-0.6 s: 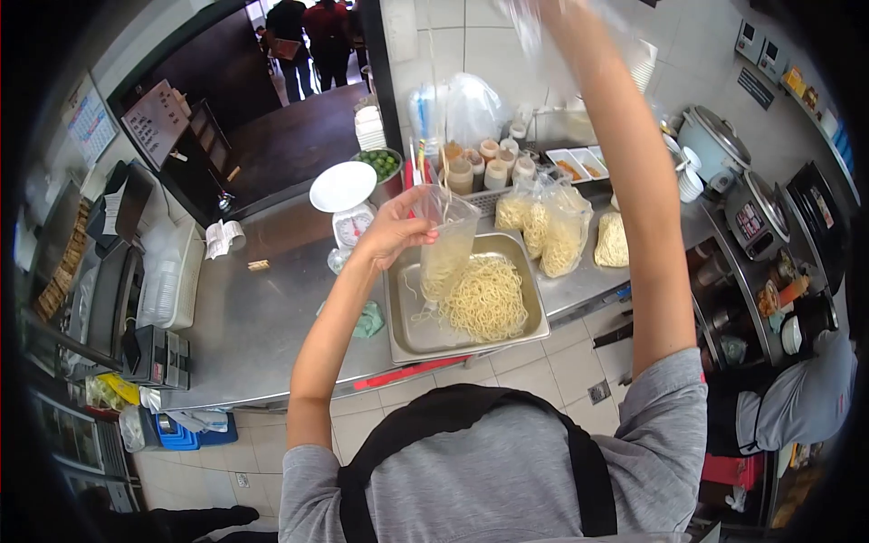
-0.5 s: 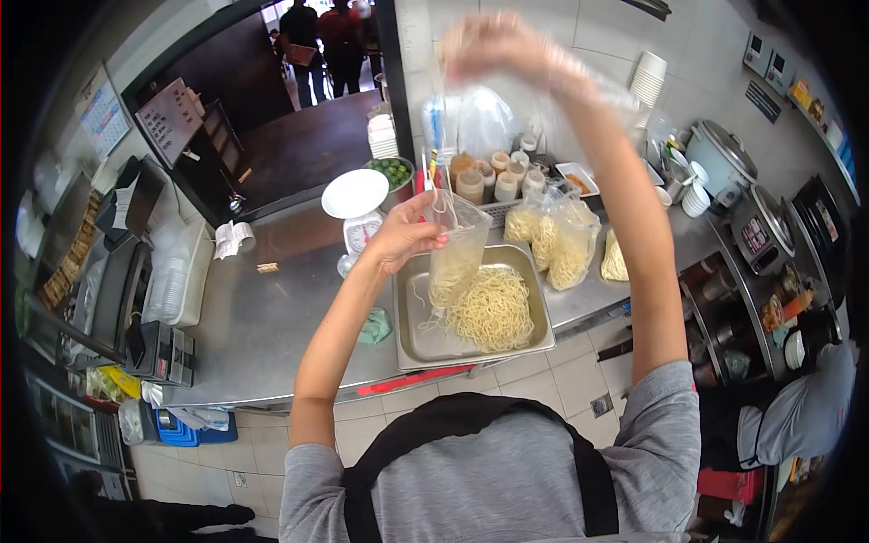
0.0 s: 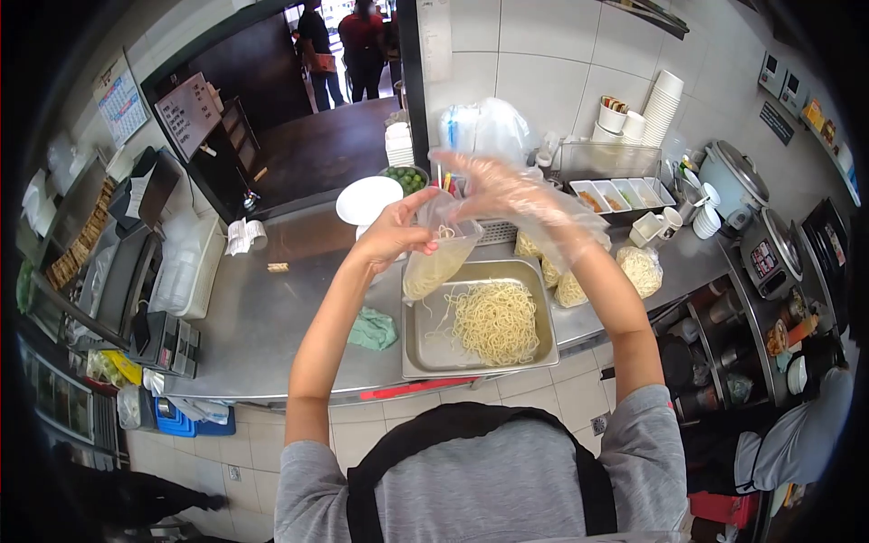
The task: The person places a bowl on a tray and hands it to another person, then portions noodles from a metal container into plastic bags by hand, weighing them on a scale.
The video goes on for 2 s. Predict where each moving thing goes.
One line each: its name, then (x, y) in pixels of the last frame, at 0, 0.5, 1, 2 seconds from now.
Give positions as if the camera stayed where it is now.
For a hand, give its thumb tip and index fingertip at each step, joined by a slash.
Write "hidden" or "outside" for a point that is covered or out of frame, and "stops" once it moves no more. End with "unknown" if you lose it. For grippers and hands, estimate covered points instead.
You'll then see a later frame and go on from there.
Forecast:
clear plastic bag of noodles: (439, 250) (446, 262) (371, 174) (363, 198)
left hand: (430, 234)/(434, 192) (427, 247)/(434, 208) (348, 143)/(362, 124) (408, 193)/(405, 180)
right hand: (457, 213)/(442, 172) (467, 164)/(462, 163) (495, 165)/(486, 148) (505, 192)/(499, 183)

